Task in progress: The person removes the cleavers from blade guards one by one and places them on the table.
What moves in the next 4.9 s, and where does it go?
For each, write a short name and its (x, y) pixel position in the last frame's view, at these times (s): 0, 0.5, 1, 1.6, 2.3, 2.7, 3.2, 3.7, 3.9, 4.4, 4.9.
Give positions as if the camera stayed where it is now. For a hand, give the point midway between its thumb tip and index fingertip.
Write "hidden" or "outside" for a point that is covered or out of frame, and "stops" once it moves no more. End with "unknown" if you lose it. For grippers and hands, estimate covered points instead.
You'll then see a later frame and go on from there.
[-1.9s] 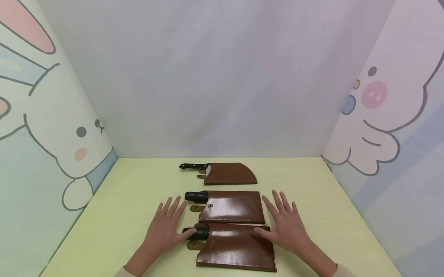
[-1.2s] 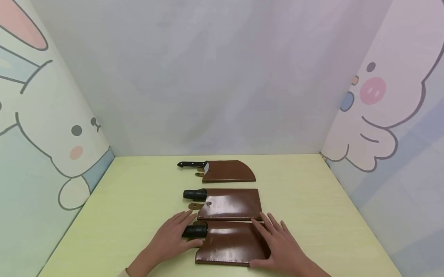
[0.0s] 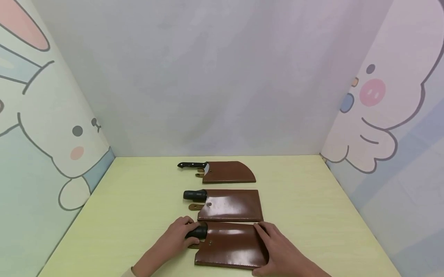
black cleaver with round handle: (199, 231) (198, 229) (198, 226) (199, 227) (196, 230) (194, 232) (190, 234) (190, 236) (187, 236) (184, 236) (182, 238)
brown rectangular leather sheath: (233, 245) (233, 244) (234, 241) (237, 240) (245, 239) (248, 238) (251, 238) (254, 240) (256, 241) (263, 240) (268, 242)
left hand: (198, 237) (195, 234) (191, 231) (189, 230) (178, 227) (175, 229) (169, 231) (168, 231) (167, 231) (161, 232) (159, 233)
right hand: (253, 249) (254, 249) (256, 245) (259, 244) (266, 244) (268, 243) (272, 244) (274, 244) (277, 244) (284, 244) (288, 246)

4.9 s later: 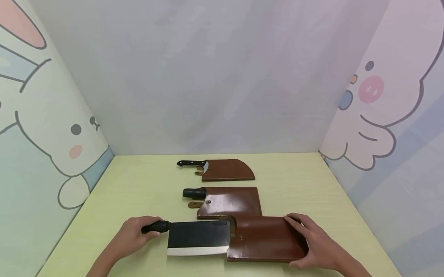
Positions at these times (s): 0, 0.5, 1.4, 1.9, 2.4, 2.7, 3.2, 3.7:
brown rectangular leather sheath: (267, 239) (274, 238) (276, 244) stops
left hand: (159, 231) (152, 235) (153, 238) (156, 232) (175, 206) (187, 196) (197, 196) (199, 198)
right hand: (287, 243) (297, 243) (297, 248) (295, 248) (288, 222) (273, 208) (255, 201) (249, 204)

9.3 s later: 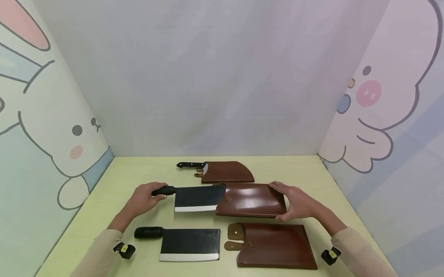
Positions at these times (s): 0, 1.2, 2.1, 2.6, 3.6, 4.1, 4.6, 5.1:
left hand: (164, 192) (158, 197) (158, 201) (173, 182) (182, 167) (184, 166) stops
right hand: (273, 203) (282, 205) (282, 207) (276, 192) (246, 173) (241, 175) (241, 176) (244, 173)

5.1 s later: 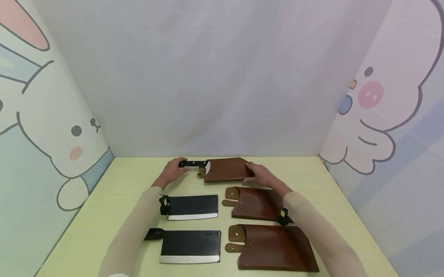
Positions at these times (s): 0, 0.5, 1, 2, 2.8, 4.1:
brown curved leather sheath: (229, 170) (231, 169) (233, 170) (235, 175) (240, 174) (247, 169)
left hand: (187, 165) (190, 166) (191, 167) (184, 168) (177, 169) (165, 166)
right hand: (245, 174) (248, 172) (251, 174) (254, 179) (260, 180) (268, 176)

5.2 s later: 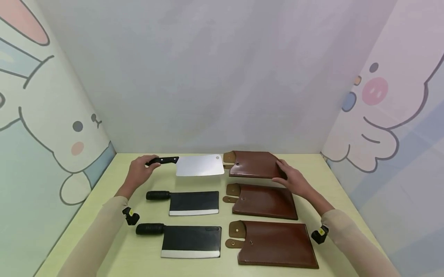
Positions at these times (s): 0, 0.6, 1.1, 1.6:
silver cleaver with riveted handle: (189, 164) (189, 170) (189, 173) (189, 174)

